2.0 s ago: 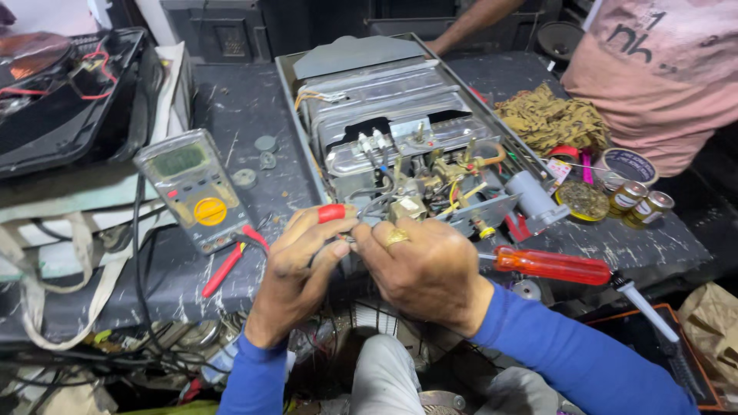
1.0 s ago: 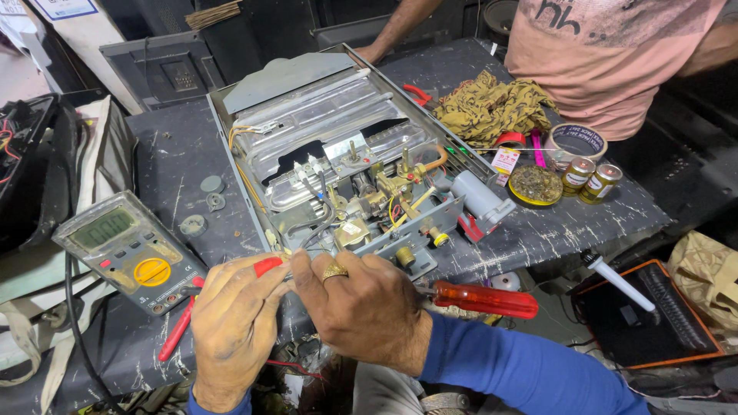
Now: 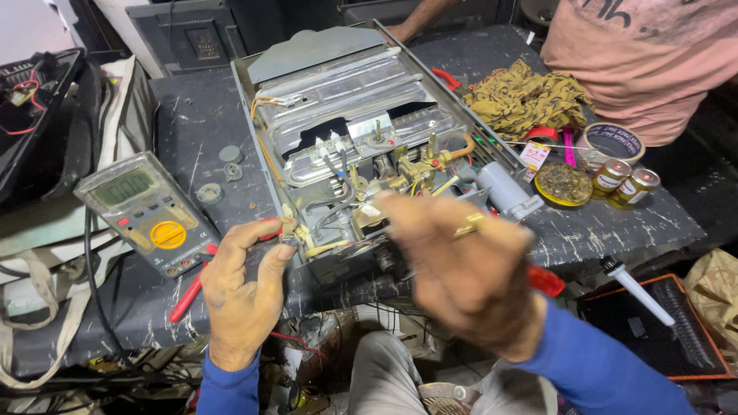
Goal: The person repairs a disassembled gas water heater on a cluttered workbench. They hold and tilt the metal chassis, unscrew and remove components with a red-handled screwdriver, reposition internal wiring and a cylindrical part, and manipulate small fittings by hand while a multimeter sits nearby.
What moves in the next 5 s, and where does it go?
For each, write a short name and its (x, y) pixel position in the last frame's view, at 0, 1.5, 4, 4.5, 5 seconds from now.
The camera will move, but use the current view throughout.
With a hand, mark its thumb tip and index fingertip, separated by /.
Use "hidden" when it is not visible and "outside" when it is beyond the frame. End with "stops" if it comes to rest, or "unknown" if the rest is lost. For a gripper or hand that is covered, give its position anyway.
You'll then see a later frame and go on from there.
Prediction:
gas water heater chassis: (355, 141) (367, 142) hidden (376, 71) (357, 88)
left hand: (289, 244)/(272, 222) (279, 141)/(273, 149) unknown
right hand: (423, 240)/(395, 200) (478, 120)/(473, 133) (448, 217)/(449, 206) (410, 194)/(418, 153) (407, 196)/(414, 158)

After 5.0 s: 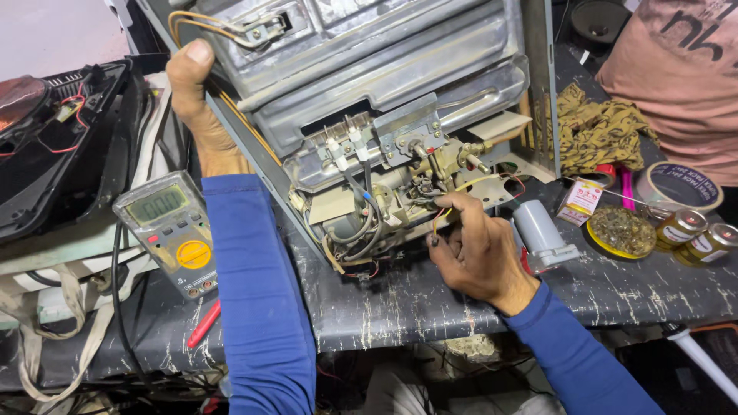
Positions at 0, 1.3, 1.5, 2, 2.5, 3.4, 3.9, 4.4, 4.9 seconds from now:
gas water heater chassis: (386, 110) (383, 81) (385, 86) (376, 99) (380, 94) (365, 102) (373, 114) (379, 108) (384, 102)
left hand: (197, 55)/(233, 28) (214, 47)/(211, 16) (218, 52)/(215, 22) (205, 52)/(204, 20) (215, 53)/(206, 10) (192, 64)/(199, 50) (190, 54)/(199, 42) unknown
right hand: (433, 235)/(444, 193) (490, 171)/(491, 154) (491, 170)/(492, 158) (500, 175)/(488, 170) (471, 191)/(478, 179) (430, 219)/(434, 216) (433, 214)/(435, 212) (437, 206)/(446, 192) (338, 298)/(343, 233)

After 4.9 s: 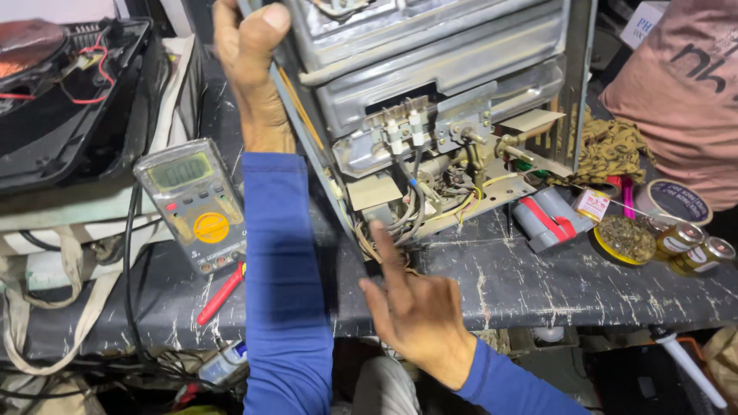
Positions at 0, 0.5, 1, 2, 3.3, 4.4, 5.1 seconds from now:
gas water heater chassis: (438, 92) (418, 85) (447, 77) (427, 95) (376, 65) (360, 45) (418, 56)
left hand: (268, 20)/outside (256, 27)/outside (303, 24)/outside (286, 21)/outside (217, 28)/outside (206, 18)/outside (277, 42)/outside
right hand: (367, 284)/(382, 218) (381, 271)/(374, 228) (369, 298)/(376, 235) (325, 298)/(349, 223) (354, 307)/(384, 234) (362, 300)/(375, 229) (386, 278)/(403, 234)

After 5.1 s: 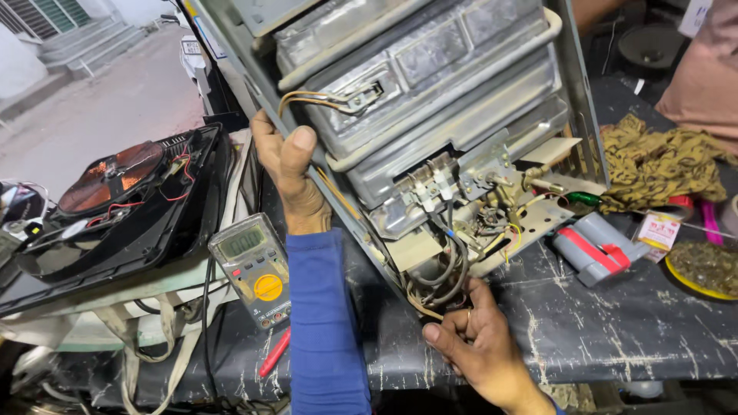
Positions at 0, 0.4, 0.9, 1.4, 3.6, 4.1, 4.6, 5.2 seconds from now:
gas water heater chassis: (427, 121) (433, 121) (420, 133) (443, 136) (436, 145) (421, 146) (416, 130) (422, 143)
red-handled screwdriver: hidden hidden hidden hidden outside (542, 297) (641, 319) (487, 297)
left hand: (300, 139)/(281, 92) (310, 135)/(285, 94) (295, 139)/(277, 99) (304, 134)/(283, 99) (305, 124)/(297, 115) (302, 131)/(267, 96) (310, 124)/(263, 88) (296, 140)/(278, 110)
right hand: (431, 331)/(447, 282) (464, 283)/(473, 273) (432, 245)/(419, 230) (436, 242)/(436, 233) outside (572, 336)/(651, 304) (666, 340)/(718, 324) (494, 313)/(530, 294)

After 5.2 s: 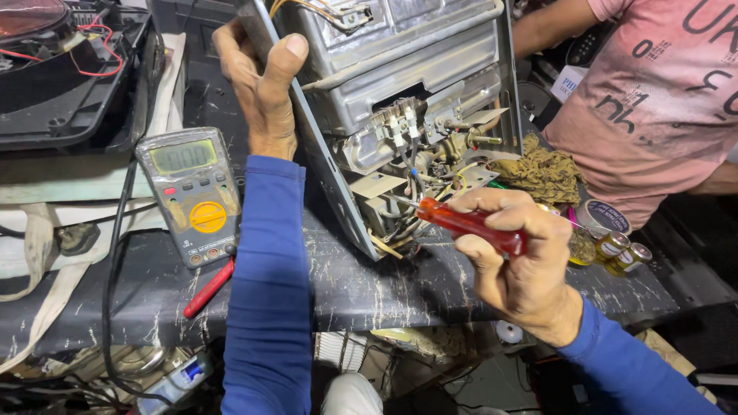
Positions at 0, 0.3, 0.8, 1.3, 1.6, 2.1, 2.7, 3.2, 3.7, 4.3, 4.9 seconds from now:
gas water heater chassis: (404, 98) (403, 92) (402, 95) (384, 113) (391, 119) (381, 111) (378, 110) (374, 114) (372, 113) (364, 97) (377, 78)
red-handled screwdriver: (461, 221) (439, 224) (423, 229) (418, 210) (413, 211) (407, 213) hidden hidden hidden (466, 183) (455, 167)
left hand: (291, 52)/(260, 18) (290, 54)/(255, 17) (292, 56)/(255, 18) (283, 59)/(247, 14) (283, 57)/(249, 4) (271, 54)/(236, 17) (272, 54)/(238, 16) (270, 55)/(237, 20) (265, 52)/(233, 15) (270, 51)/(239, 31) (287, 45)/(244, 22)
right hand: (461, 237)/(500, 216) (428, 243)/(465, 222) (419, 243)/(444, 220) (435, 241)/(453, 228) (441, 263)/(453, 243) (435, 253)/(439, 234) (411, 228)/(419, 213) (422, 223)/(434, 206) (415, 225)/(420, 202) (448, 217)/(479, 176) (490, 181)/(502, 164)

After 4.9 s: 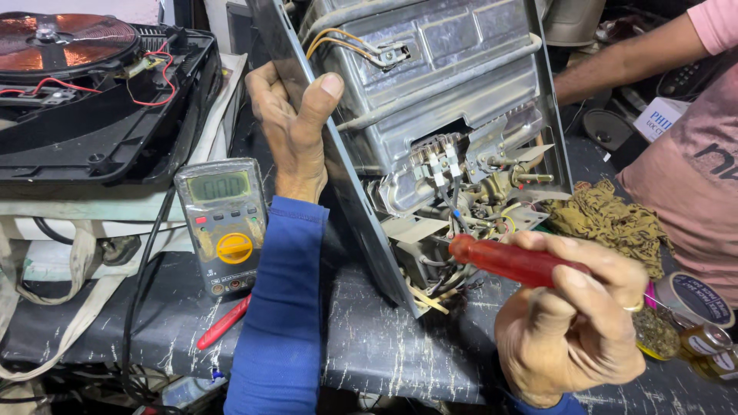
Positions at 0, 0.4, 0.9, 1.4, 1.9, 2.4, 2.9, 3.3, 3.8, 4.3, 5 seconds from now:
gas water heater chassis: (427, 121) (425, 122) (422, 117) (409, 126) (417, 128) (426, 118) (434, 129) (432, 148) (415, 150) (380, 116) (378, 103)
red-handled screwdriver: (507, 261) (510, 282) (646, 370) outside (607, 365) (608, 355) stops
left hand: (328, 86)/(290, 55) (327, 88)/(290, 54) (321, 90)/(288, 61) (304, 93)/(276, 53) (312, 93)/(281, 50) (320, 92)/(283, 47) (330, 100)/(289, 49) (320, 107)/(286, 44) (292, 96)/(282, 58) (259, 85)/(276, 65) (259, 81)/(273, 57)
right hand: (554, 280)/(574, 262) (485, 269)/(579, 280) (667, 377)/(682, 374) outside (597, 382)/(633, 383) (426, 255)/(411, 233) (438, 261)/(421, 241) (437, 258)/(435, 247) (398, 356)/(432, 304) outside/(404, 301) (371, 412)/(388, 313)

